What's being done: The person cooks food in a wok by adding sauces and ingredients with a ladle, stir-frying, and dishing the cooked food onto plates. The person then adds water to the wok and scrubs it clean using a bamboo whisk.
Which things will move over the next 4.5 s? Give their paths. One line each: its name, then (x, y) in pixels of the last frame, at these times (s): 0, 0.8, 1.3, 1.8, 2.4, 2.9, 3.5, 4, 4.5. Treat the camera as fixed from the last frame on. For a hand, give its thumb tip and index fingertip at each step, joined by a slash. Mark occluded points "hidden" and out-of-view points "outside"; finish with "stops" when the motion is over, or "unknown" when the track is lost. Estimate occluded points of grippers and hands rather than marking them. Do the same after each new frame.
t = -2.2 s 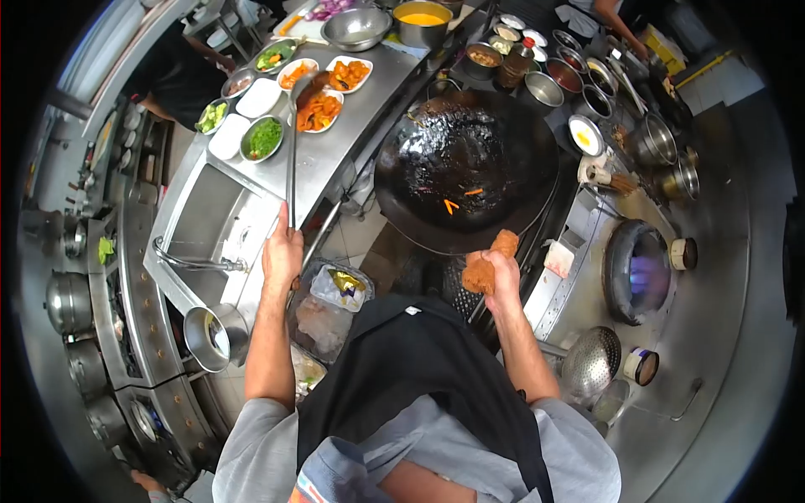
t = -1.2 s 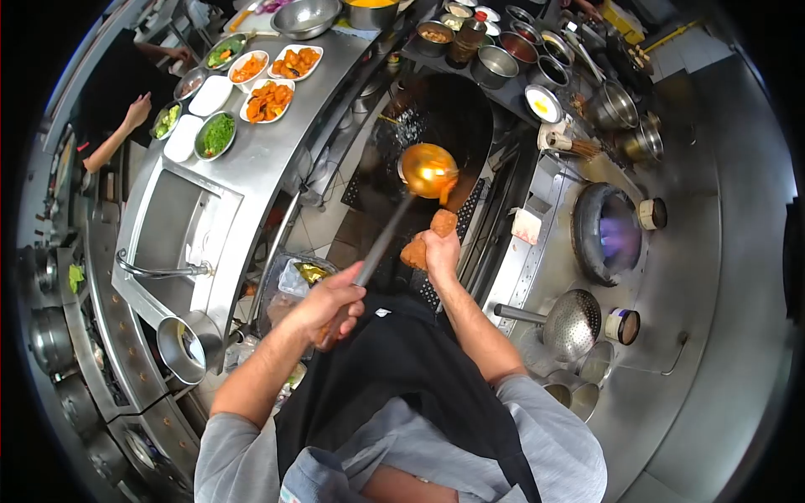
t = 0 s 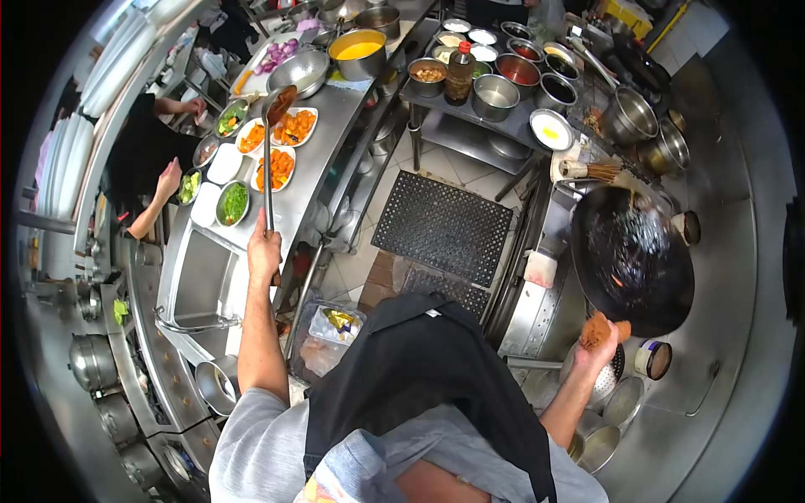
black wok: (633, 262) (642, 267) (641, 250) (641, 250) (641, 250) (641, 250) (646, 263) stops
steel ladle with wooden handle: (268, 170) (537, 161) (679, 246) (665, 343) (640, 389) (642, 394) (669, 239) (655, 199) (637, 383)
orange cloth: (601, 332) (613, 287) (610, 273) (491, 396) (467, 427) (471, 411) (613, 257) (609, 266) (467, 399)
left hand: (275, 235)/(261, 211) (512, 203)/(522, 189) (657, 240)/(670, 236) (656, 329)/(657, 332) (619, 367)/(631, 366) (637, 380)/(636, 378) (649, 213)/(650, 220) (613, 182)/(630, 180) (615, 374)/(624, 374)
right hand: (611, 321)/(604, 316) (625, 284)/(622, 278) (625, 271)/(614, 269) (494, 417)/(497, 403) (476, 438)/(476, 431) (480, 429)/(480, 416) (627, 261)/(619, 255) (623, 268)/(617, 268) (477, 409)/(474, 404)

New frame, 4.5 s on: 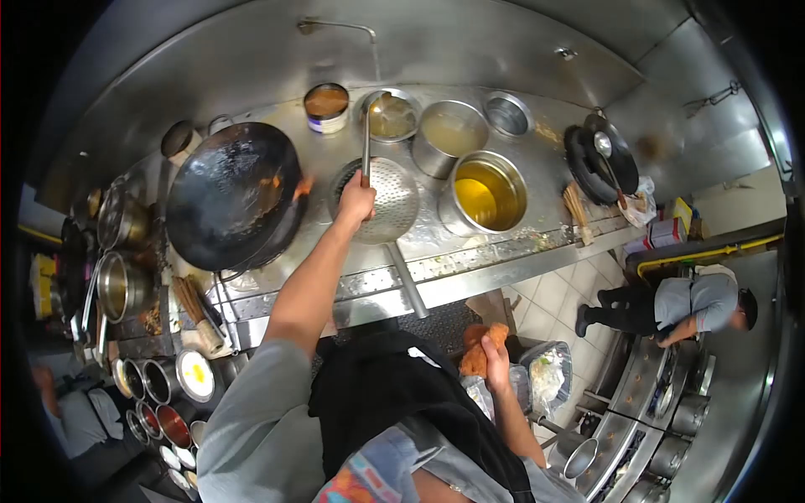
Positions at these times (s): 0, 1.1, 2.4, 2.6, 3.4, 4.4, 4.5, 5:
steel ladle with wooden handle: (366, 148) (233, 252) (391, 138) (370, 137) (153, 274) (211, 267) (209, 266) (215, 254)
orange cloth: (481, 350) (313, 324) (308, 311) stops
bamboo whisk: (196, 312) (196, 312) (196, 312) (196, 312) hidden (239, 211) (244, 194) (246, 189)
left hand: (371, 192)/(363, 171) (199, 329)/(202, 320) (393, 148)/(391, 153) (352, 164)/(354, 166) (125, 342)/(133, 315) (182, 322)/(183, 316) (184, 321)/(185, 313) (186, 316)/(195, 292)
right hand: (485, 339)/(480, 335) (306, 323)/(307, 307) (479, 389)/(490, 382) (468, 366)/(478, 354) (191, 349)/(197, 324) (233, 205)/(244, 192) (240, 199)/(249, 192) (242, 198)/(252, 179)

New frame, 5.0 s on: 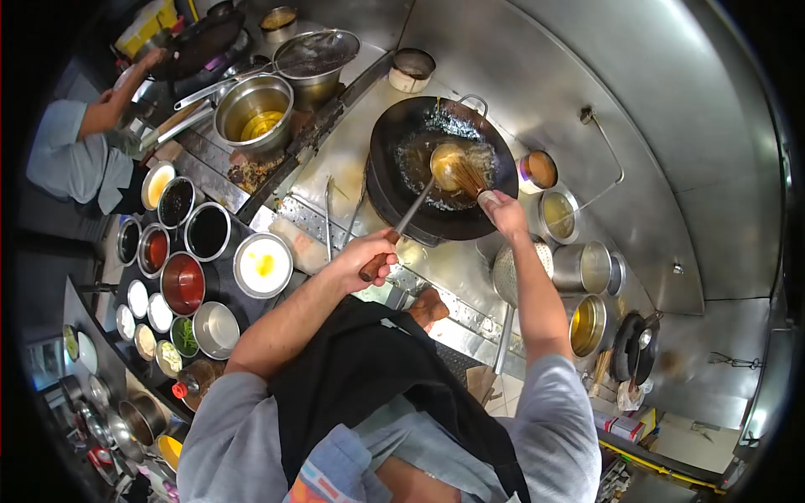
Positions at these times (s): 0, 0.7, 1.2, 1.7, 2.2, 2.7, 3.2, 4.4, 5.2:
steel ladle with wooden handle: (415, 206) (407, 188) (416, 227) (412, 223) (403, 220) (403, 220) (403, 220) (413, 232) (374, 189)
bamboo whisk: (475, 186) (486, 167) (471, 168) (457, 186) (457, 184) (461, 188) (466, 188) (466, 190) (503, 175)
left hand: (393, 248)/(398, 229) (380, 253)/(377, 218) (377, 257)/(401, 257) (373, 252)/(389, 252) (265, 347)/(266, 340) (268, 337)/(270, 333) (329, 247)/(349, 258) (381, 258)/(392, 258) (308, 240)/(319, 213)
right hand: (486, 199)/(496, 190) (494, 196)/(507, 184) (479, 196)/(489, 185) (470, 201)/(479, 192) (472, 204)/(481, 194) (472, 210)/(479, 199) (472, 212)/(479, 202) (475, 211)/(483, 203) (507, 211)/(509, 206)

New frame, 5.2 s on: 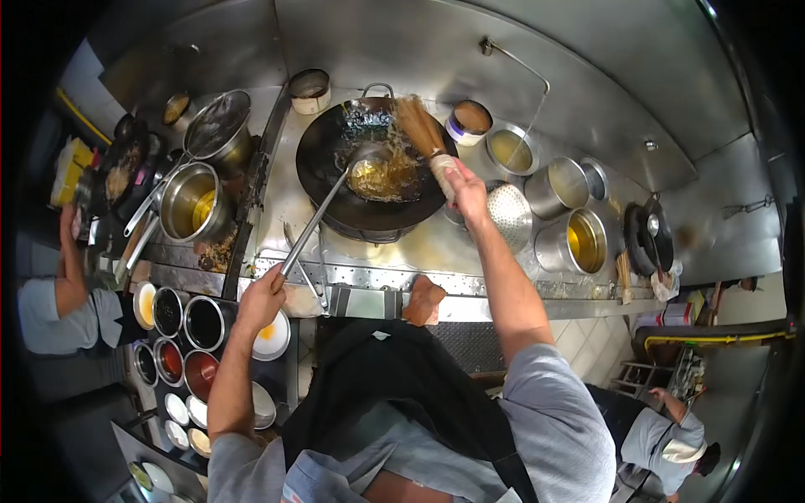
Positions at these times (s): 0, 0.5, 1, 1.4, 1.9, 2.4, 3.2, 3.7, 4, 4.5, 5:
steel ladle with wooden handle: (320, 216) (321, 208) (369, 204) (358, 212) (349, 217) (347, 219) (337, 212) (344, 214) (361, 193) (589, 226) (581, 259)
bamboo whisk: (428, 143) (450, 159) (485, 209) (482, 188) (400, 181) (396, 164) (403, 177) (411, 163) (516, 207) (614, 323) (563, 247)
left hand: (279, 291)/(278, 263) (290, 304)/(291, 273) (344, 300)/(349, 287) (359, 270)/(359, 264) (332, 266)/(334, 263) (318, 261)/(332, 257) (317, 249)/(331, 243) (323, 279)/(326, 266) (328, 267)/(326, 235) (546, 259)/(563, 242) (544, 309)/(536, 265)
right hand: (442, 175)/(445, 169) (464, 186)/(459, 182) (503, 232)/(501, 222) (504, 217)/(501, 202) (424, 198)/(429, 185) (411, 186)/(418, 173) (424, 213)/(435, 197) (424, 191)/(431, 175) (514, 255)/(530, 241) (592, 357)/(602, 351) (520, 327)/(550, 307)

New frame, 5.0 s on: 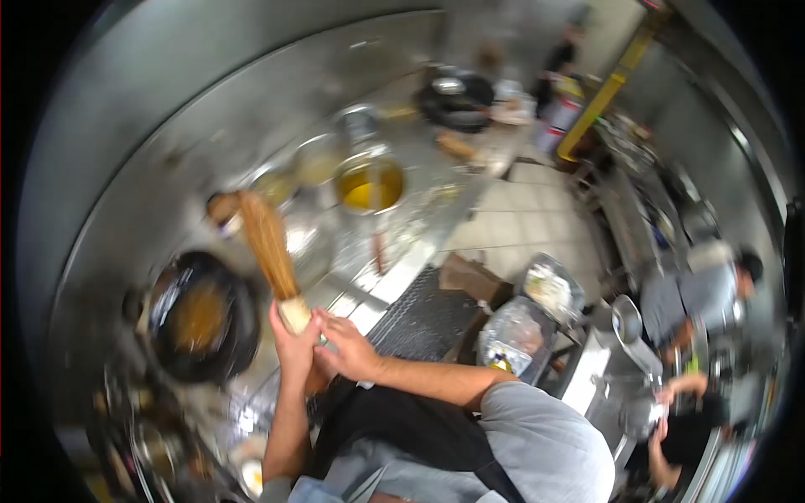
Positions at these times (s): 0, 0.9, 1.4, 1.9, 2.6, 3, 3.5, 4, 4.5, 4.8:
black wok: (199, 317) (198, 318) (200, 321) (202, 321) (202, 319) (201, 324) (201, 324) (204, 326) (206, 348) (196, 330)
bamboo whisk: (274, 262) (201, 331) (166, 351) (162, 338) (169, 337) (182, 329) (196, 328) (197, 349) (175, 421) (217, 426)
left hand: (320, 316)/(281, 294) (203, 358)/(197, 339) (160, 377)/(159, 362) (160, 358)/(158, 344) (170, 363)/(165, 348) (184, 348)/(176, 333) (196, 348)/(190, 341) (192, 374)/(181, 358) (198, 437)/(186, 438) (243, 434)/(228, 440)
right hand: (321, 349)/(315, 313) (225, 384)/(230, 380) (224, 382)/(229, 383) (225, 379)/(229, 379) (224, 382)/(228, 380) (220, 384)/(227, 382) (221, 383)/(228, 381) (225, 384)/(230, 380) (214, 409)/(221, 404) (198, 396)/(208, 392)

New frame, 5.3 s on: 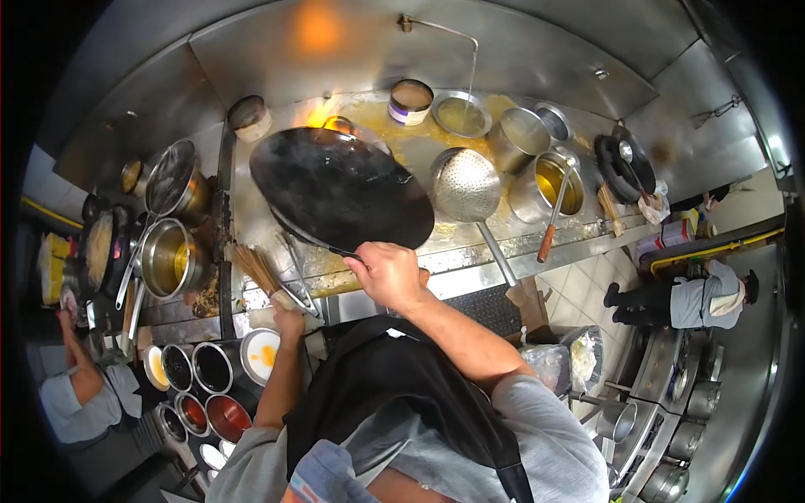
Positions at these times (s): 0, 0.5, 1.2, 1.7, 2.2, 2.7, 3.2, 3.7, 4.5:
black wok: (342, 189) (333, 168) stops
steel ladle with wooden handle: (557, 206) (557, 206) (492, 143) (498, 143) (470, 189) (485, 142) (490, 138) (492, 162) (561, 190)
bamboo whisk: (264, 278) (268, 282) (268, 282) (268, 282) (268, 282) (268, 282) (268, 282) (265, 280) (224, 263)
left hand: (293, 309)/(269, 298) (304, 272)/(304, 262) (335, 317)/(324, 303) (366, 310)/(358, 301) (361, 241)/(355, 235) (336, 314)/(332, 302) (330, 350)/(327, 341) (293, 312)/(263, 303) (244, 303)/(236, 287)
right hand: (350, 261)/(365, 262) (373, 235)/(372, 216) (501, 178)/(503, 173) (521, 156)/(511, 156) (535, 223)/(506, 221) (510, 199)/(503, 189) (501, 140)/(502, 141) (541, 191)/(511, 187) (542, 245)/(557, 224)

